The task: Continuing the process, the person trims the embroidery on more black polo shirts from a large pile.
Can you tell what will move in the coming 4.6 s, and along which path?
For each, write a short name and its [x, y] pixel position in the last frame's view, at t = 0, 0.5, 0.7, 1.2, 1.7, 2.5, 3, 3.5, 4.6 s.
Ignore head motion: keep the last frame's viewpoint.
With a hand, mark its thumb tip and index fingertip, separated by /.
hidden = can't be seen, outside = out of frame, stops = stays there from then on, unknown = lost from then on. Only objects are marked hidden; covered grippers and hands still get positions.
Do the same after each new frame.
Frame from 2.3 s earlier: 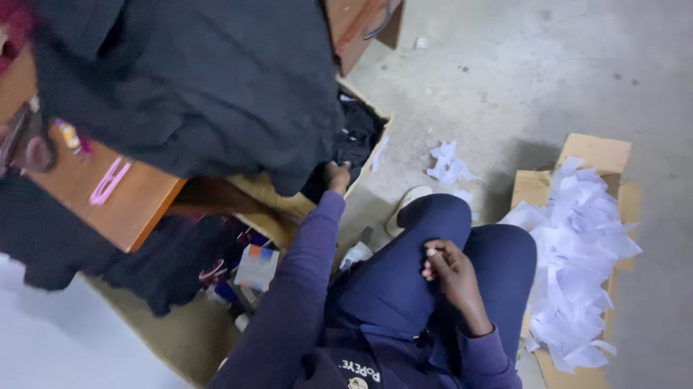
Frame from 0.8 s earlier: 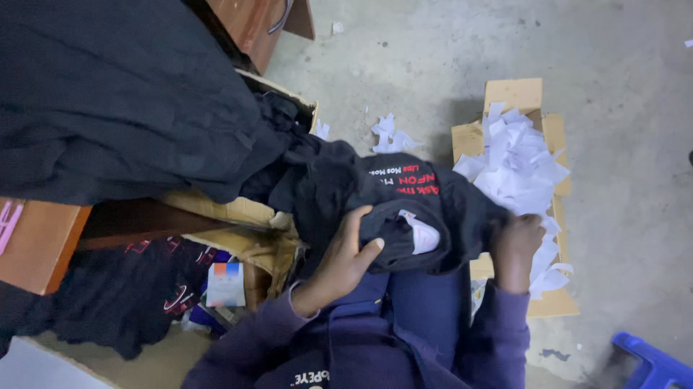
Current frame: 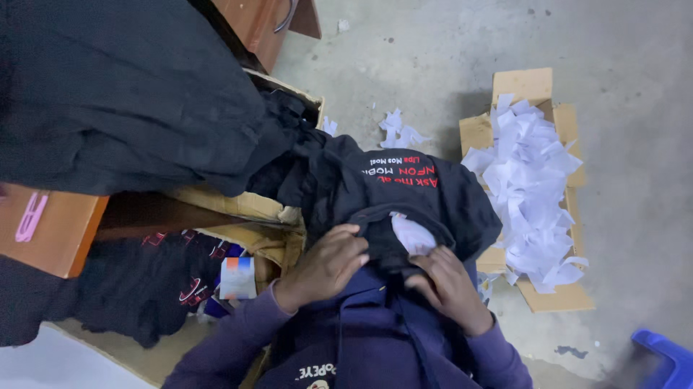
black shirt with red and white lettering: [395, 200] [389, 204] [389, 205] [380, 206] [376, 207] [378, 213] [385, 223] [394, 221] [403, 229]
pink thread snips: [33, 215] [33, 215] [33, 215] [33, 215] [33, 215] [33, 215] [33, 215] [33, 215] [399, 229]
left hand: [371, 267]/[371, 262] [390, 277]/[388, 280] [390, 275]/[388, 281] [392, 279]/[388, 281] [391, 286]/[387, 284] [426, 340]/[426, 331] [415, 324]/[408, 321] [114, 232]/[96, 216] [405, 243]/[409, 221]
right hand: [415, 281]/[409, 270] [395, 290]/[396, 284] [398, 286]/[393, 278] [392, 282]/[394, 278] [394, 278]/[393, 277] [419, 240]/[416, 243] [442, 230]/[433, 225] [430, 225]/[433, 236] [448, 239]/[428, 226]

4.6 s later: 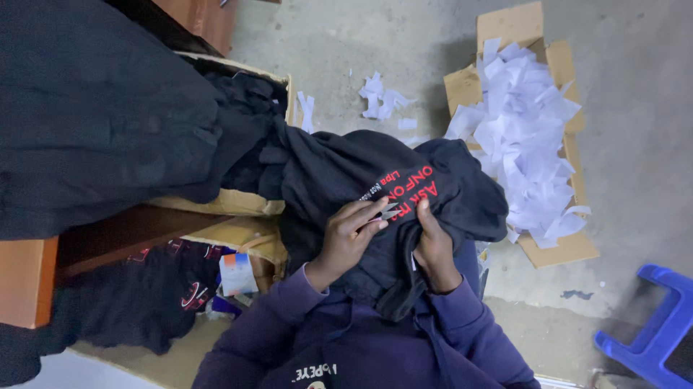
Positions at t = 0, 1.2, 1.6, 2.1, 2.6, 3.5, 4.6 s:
black shirt with red and white lettering: [390, 205] [388, 207] [397, 205] [365, 204] [376, 197] [267, 90] [406, 206]
pink thread snips: [379, 214] [372, 202] [76, 271] outside stops
left hand: [388, 228]/[388, 205] [374, 218]/[372, 197] [92, 277]/[71, 269] [196, 237]/[182, 223] [301, 240]/[306, 225] [219, 233]/[232, 203] [373, 242]/[383, 235]
right hand: [438, 210]/[416, 199] [435, 219]/[434, 200] [433, 239]/[425, 229] [503, 202]/[465, 185] [481, 228]/[470, 219] [422, 106]/[414, 108] [456, 221]/[457, 209]

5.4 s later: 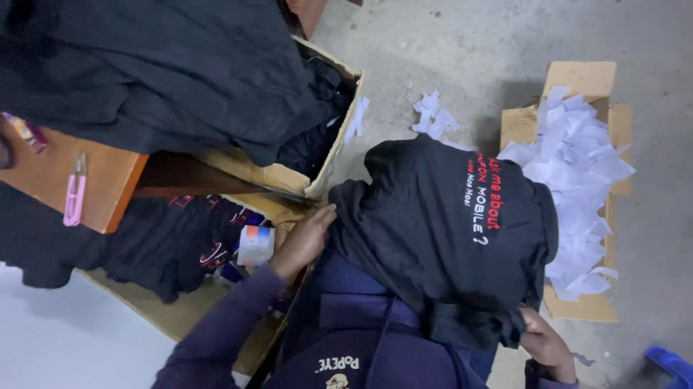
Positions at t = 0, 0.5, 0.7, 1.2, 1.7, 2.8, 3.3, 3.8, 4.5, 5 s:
black shirt with red and white lettering: [444, 232] [442, 229] [428, 234] [443, 238] [414, 232] [439, 200] [416, 190] [452, 145] [411, 231] [434, 228]
left hand: [334, 231]/[346, 216] [299, 242]/[304, 243] [278, 293]/[291, 293] [315, 235]/[308, 226] [266, 281]/[246, 272] [225, 171]/[224, 165] [282, 217]/[285, 199] [307, 84]/[294, 95] [277, 218]/[266, 215] [474, 213]/[469, 193]
right hand: [504, 332]/[509, 331] [513, 345]/[497, 327] [508, 345]/[510, 343] [511, 343]/[510, 326] [506, 345]/[496, 320] [606, 242]/[579, 228] [536, 251]/[528, 254] [675, 162]/[679, 186] [521, 309]/[521, 310] [508, 266]/[454, 270]

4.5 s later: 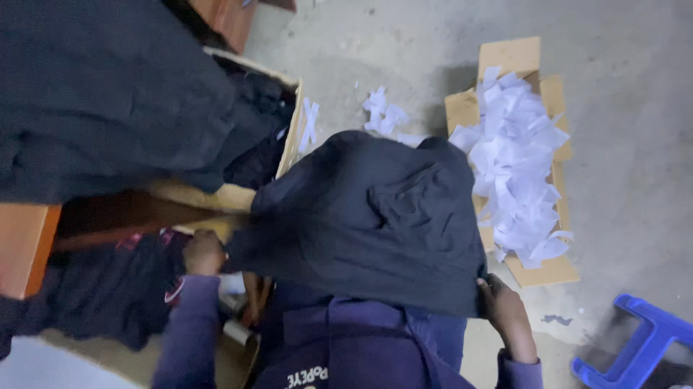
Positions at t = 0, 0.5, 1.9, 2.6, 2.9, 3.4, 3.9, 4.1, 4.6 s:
black shirt with red and white lettering: [368, 227] [381, 223] [375, 207] [375, 236] [374, 238] [370, 240] [354, 242] [354, 233] [320, 224]
left hand: [232, 238]/[220, 237] [417, 201]/[410, 182] [292, 152]/[287, 148] [289, 215]/[292, 201] [420, 222]/[419, 202] [366, 220]/[374, 211] [290, 292]/[296, 283] [291, 273]/[294, 259] [285, 254]/[279, 226]
right hand: [483, 284]/[484, 284] [453, 249]/[408, 260] [505, 155]/[505, 143] [478, 263]/[473, 250] [488, 233]/[485, 232] [477, 221]/[494, 198] [373, 232]/[371, 203] [319, 241]/[326, 207] [320, 240]/[325, 207]

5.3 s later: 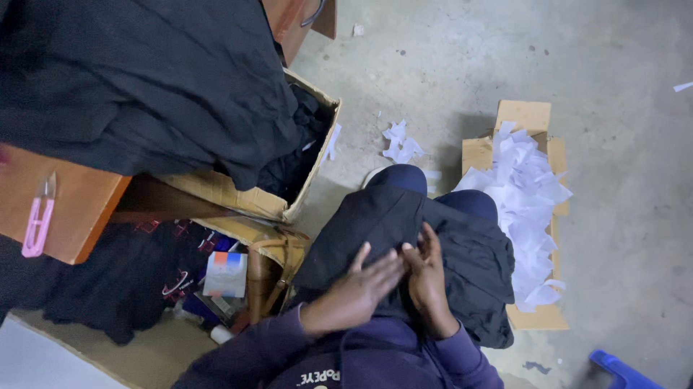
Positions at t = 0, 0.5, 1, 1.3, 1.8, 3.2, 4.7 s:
black shirt with red and white lettering: [406, 259] [422, 263] [439, 264] [493, 268] [488, 271] [84, 317] outside
left hand: [380, 298]/[403, 281] [337, 230]/[344, 229] [318, 233]/[319, 205] [383, 239]/[364, 180] [520, 317]/[517, 268] [89, 303]/[67, 290] outside
right hand: [407, 251]/[422, 228] [367, 272]/[384, 238] [368, 274]/[394, 238] [398, 280]/[398, 232] [432, 346]/[436, 360] [406, 227]/[401, 221] [419, 220]/[418, 222]

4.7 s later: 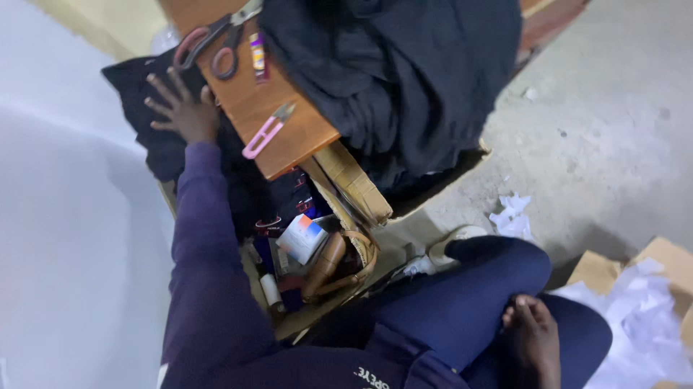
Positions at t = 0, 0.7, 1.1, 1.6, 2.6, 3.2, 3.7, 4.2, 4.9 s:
black shirt with red and white lettering: [179, 124] [251, 190] stops
black shirt with red and white logo: hidden [474, 143] [468, 150] [482, 289] [549, 313] [540, 310] [554, 320] [560, 316] [542, 311]
left hand: [209, 87]/[164, 67] [455, 133]/[460, 125] [466, 133]/[460, 129] outside/[496, 387] [506, 295]/[535, 303] [489, 342]/[514, 343] [539, 368]/[544, 364] outside/[541, 381] [528, 381]/[543, 380]
right hand: [520, 305]/[517, 307] [506, 310]/[501, 312] [506, 305]/[501, 309] [514, 305]/[497, 288] [604, 354]/[605, 348] outside/[591, 386] outside [543, 388]/[543, 388] [517, 376]/[526, 373]

